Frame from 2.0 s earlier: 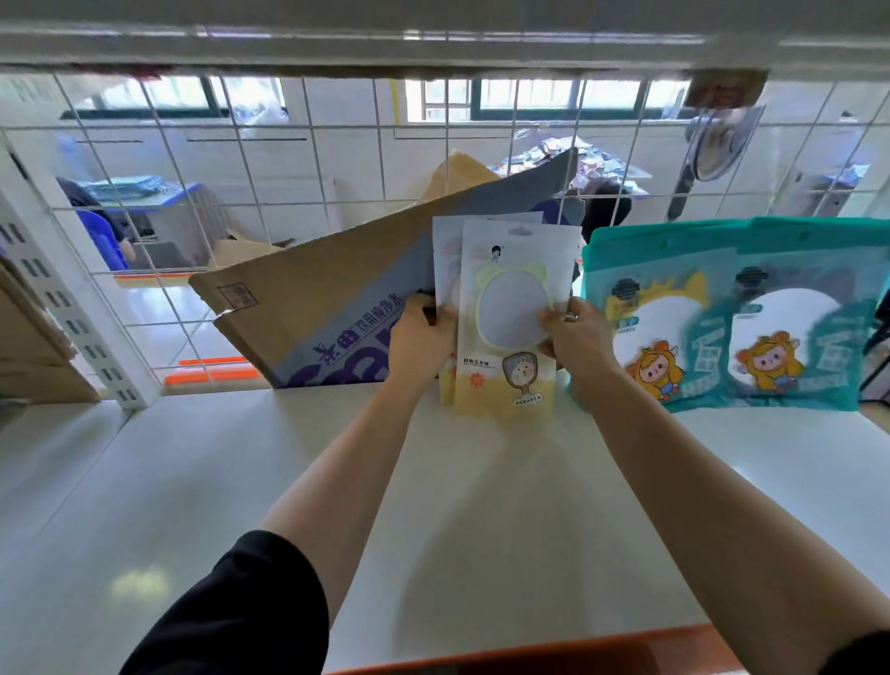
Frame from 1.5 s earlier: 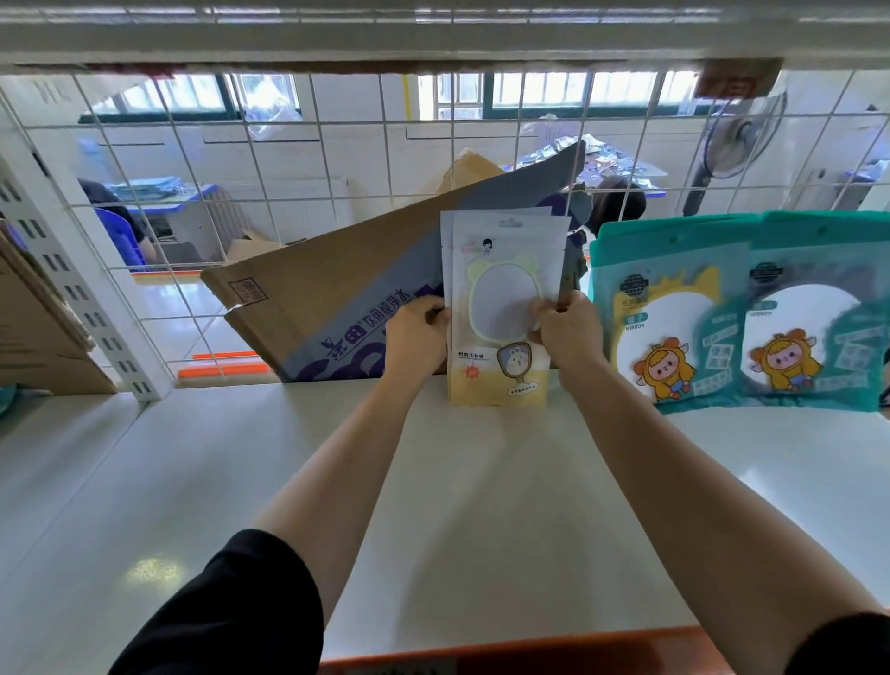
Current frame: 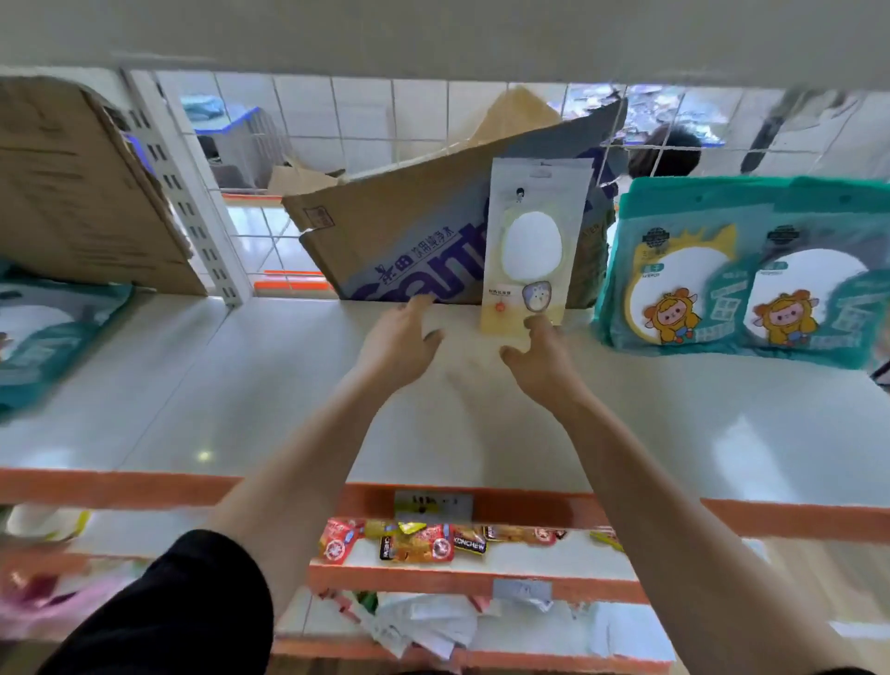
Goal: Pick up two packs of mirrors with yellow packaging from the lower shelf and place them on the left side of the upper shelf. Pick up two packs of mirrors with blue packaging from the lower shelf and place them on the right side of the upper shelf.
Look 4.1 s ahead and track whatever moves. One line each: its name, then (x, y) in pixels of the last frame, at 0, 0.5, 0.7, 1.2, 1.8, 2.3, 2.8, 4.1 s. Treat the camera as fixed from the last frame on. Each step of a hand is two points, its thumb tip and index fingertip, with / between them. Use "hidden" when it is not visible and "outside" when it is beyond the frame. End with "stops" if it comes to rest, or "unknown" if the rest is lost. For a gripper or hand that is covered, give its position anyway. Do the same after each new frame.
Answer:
teal pack with grey mirror: (42, 331) (42, 331) (42, 331) (42, 331) (42, 331) (28, 338) (44, 339) (26, 286)
left hand: (442, 326)/(427, 292) (225, 443)/(200, 408) (69, 492)/(40, 461) outside outside outside outside outside
right hand: (502, 344)/(525, 318) (342, 439)/(358, 399) (256, 459)/(276, 413) outside/(38, 436) outside/(28, 365) (49, 333)/(71, 324) (46, 342)/(85, 321) (35, 304)/(34, 293)

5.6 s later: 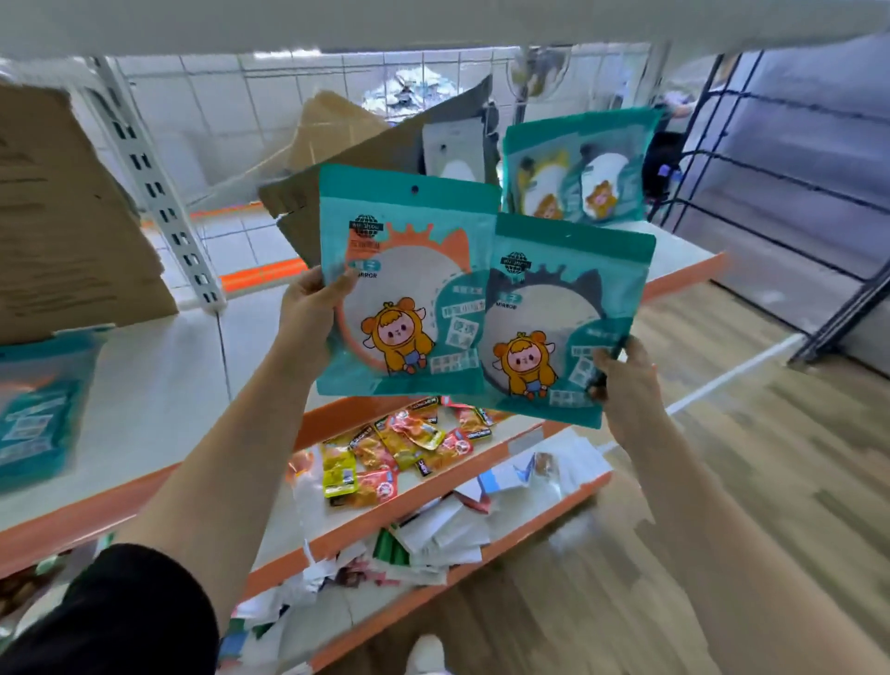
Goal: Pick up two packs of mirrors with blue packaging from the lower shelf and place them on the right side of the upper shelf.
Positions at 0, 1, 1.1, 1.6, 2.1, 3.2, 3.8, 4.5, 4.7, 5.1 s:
teal pack with orange mirror: (407, 283) (524, 203) (527, 201) (533, 188) (527, 213) (522, 196) (519, 201) (519, 201) (519, 201) hidden
teal pack with grey mirror: (560, 319) (643, 208) (646, 201) (640, 172) (622, 178) (618, 165) (619, 168) hidden hidden hidden
left hand: (358, 273)/(359, 266) (503, 184)/(504, 181) (508, 184)/(508, 178) (523, 179)/(525, 176) (545, 224)/(517, 201) (544, 212)/(521, 177) (539, 237)/(515, 210) (404, 357)/(358, 341) (348, 424)/(288, 407) (218, 529)/(144, 539)
right hand: (595, 351)/(598, 332) (670, 241)/(668, 233) (668, 232)/(667, 227) (655, 192)/(658, 182) (638, 191)/(638, 188) (612, 209)/(645, 177) (606, 237)/(609, 225) (478, 309)/(465, 285) (422, 358)/(407, 329) (308, 422)/(290, 389)

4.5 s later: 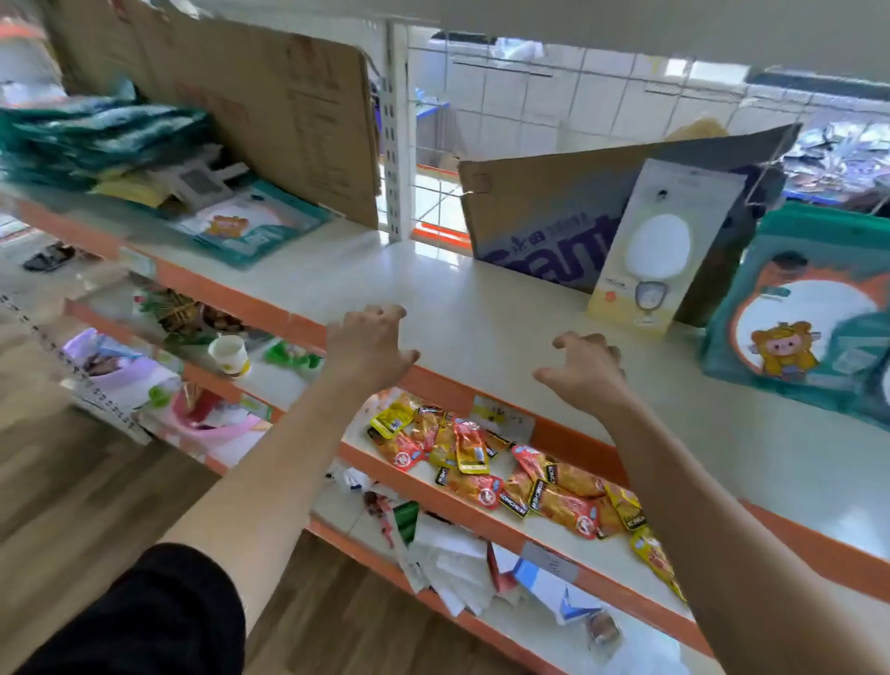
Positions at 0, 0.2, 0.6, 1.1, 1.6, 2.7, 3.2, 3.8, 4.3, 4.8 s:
teal pack with orange mirror: (250, 220) (250, 220) (250, 220) (250, 220) (246, 216) (242, 208) (243, 206) (248, 214) (265, 201) (365, 246)
teal pack with grey mirror: (132, 128) (132, 128) (132, 128) (132, 128) (132, 128) (124, 125) (164, 144) (179, 147) (213, 153) (313, 195)
left hand: (419, 345)/(401, 306) (328, 349)/(313, 308) (223, 339)/(202, 313) (166, 257)/(151, 238) (157, 200)/(150, 184) (108, 125)/(123, 131) (127, 136)/(103, 124) (143, 143)/(103, 80) (153, 127)/(151, 123) (251, 178)/(257, 176)
right hand: (535, 365)/(557, 339) (435, 358)/(460, 333) (321, 330)/(345, 305) (255, 254)/(277, 241) (258, 223)/(277, 224) (264, 212)/(269, 209) (265, 205)/(272, 204) (269, 220)/(280, 214) (288, 212)/(300, 199) (383, 272)/(392, 266)

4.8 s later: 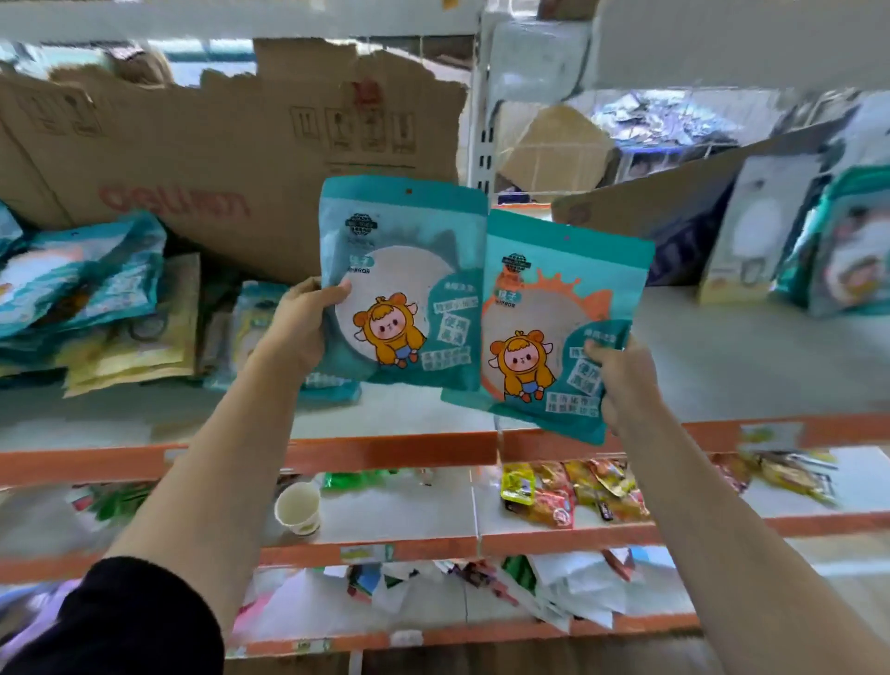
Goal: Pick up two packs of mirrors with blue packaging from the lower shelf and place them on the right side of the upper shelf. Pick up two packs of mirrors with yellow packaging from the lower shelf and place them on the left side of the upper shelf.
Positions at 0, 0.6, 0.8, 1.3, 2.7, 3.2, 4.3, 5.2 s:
teal pack with orange mirror: (552, 324) (860, 394) outside outside outside outside outside hidden
teal pack with grey mirror: (400, 284) (672, 309) (749, 302) (852, 276) (881, 248) (884, 244) outside hidden
left hand: (354, 292)/(350, 287) (619, 309)/(622, 293) (697, 297)/(699, 290) (801, 270)/(790, 253) (846, 258)/(814, 251) (844, 260)/(814, 256) (838, 313)/(796, 283) (558, 567)/(466, 547)
right hand: (580, 345)/(584, 334) (870, 419)/outside outside outside outside outside outside (675, 448)/(640, 412)

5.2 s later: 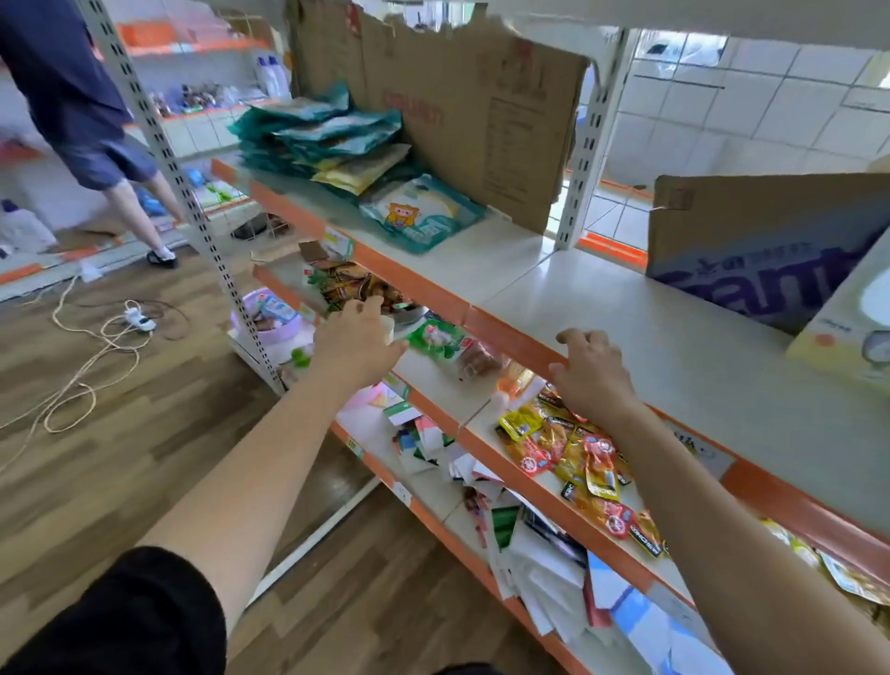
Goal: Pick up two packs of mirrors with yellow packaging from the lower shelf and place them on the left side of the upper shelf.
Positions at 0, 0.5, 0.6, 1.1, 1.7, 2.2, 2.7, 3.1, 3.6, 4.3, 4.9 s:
yellow pack with yellow mirror: (362, 167) (362, 167) (362, 167) (362, 167) (362, 167) (362, 167) (362, 167) (364, 179) (347, 204) (390, 229) (504, 298)
yellow pack with green mirror: hidden hidden hidden (355, 188) (355, 188) (355, 188) (377, 183) (391, 186) (384, 199) (408, 227) (539, 336)
left hand: (408, 337)/(376, 294) (314, 282)/(296, 265) (311, 263)/(290, 248) (295, 233)/(285, 220) (294, 164)/(290, 150) (328, 173)/(324, 180) (333, 178)/(316, 177) (326, 196)/(322, 183) (314, 194)/(338, 198) (371, 201)/(377, 200) (479, 275)/(485, 267)
right hand: (557, 360)/(560, 332) (437, 281)/(440, 262) (421, 265)/(425, 245) (388, 235)/(396, 223) (367, 196)/(387, 197) (378, 176)/(385, 177) (389, 174)/(386, 172) (386, 179)/(390, 183) (382, 202)/(388, 194) (409, 217)/(420, 221) (557, 333)/(567, 329)

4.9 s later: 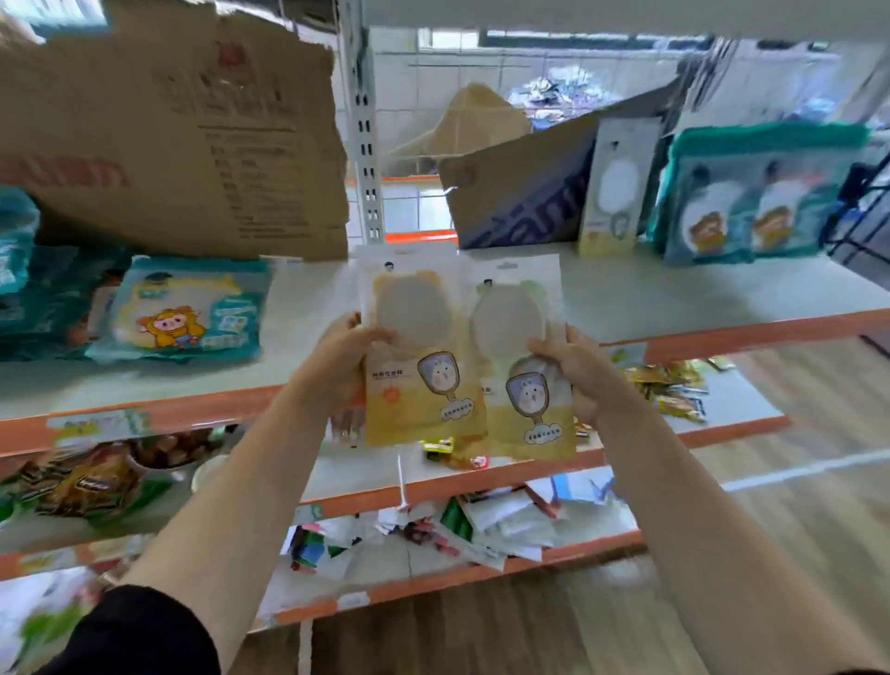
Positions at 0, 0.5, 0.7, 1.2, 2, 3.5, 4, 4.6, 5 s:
yellow pack with yellow mirror: (417, 344) (551, 326) (570, 301) (586, 229) (594, 191) (582, 185) (584, 184) (583, 185) hidden
yellow pack with green mirror: (519, 356) (675, 355) (697, 322) (714, 251) (677, 193) (625, 193) stops
left hand: (399, 339)/(395, 328) (538, 321)/(530, 308) (558, 296)/(550, 283) (582, 227)/(573, 206) (601, 192)/(587, 177) (597, 210)/(572, 203) (606, 206)/(574, 204) (592, 242)/(558, 222) (551, 268)/(515, 252)
right hand: (521, 343)/(524, 334) (678, 345)/(677, 330) (698, 318)/(703, 309) (716, 262)/(720, 245) (675, 211)/(679, 191) (618, 222)/(629, 215) (620, 225)/(631, 216) (625, 252)/(643, 234) (598, 270)/(597, 247)

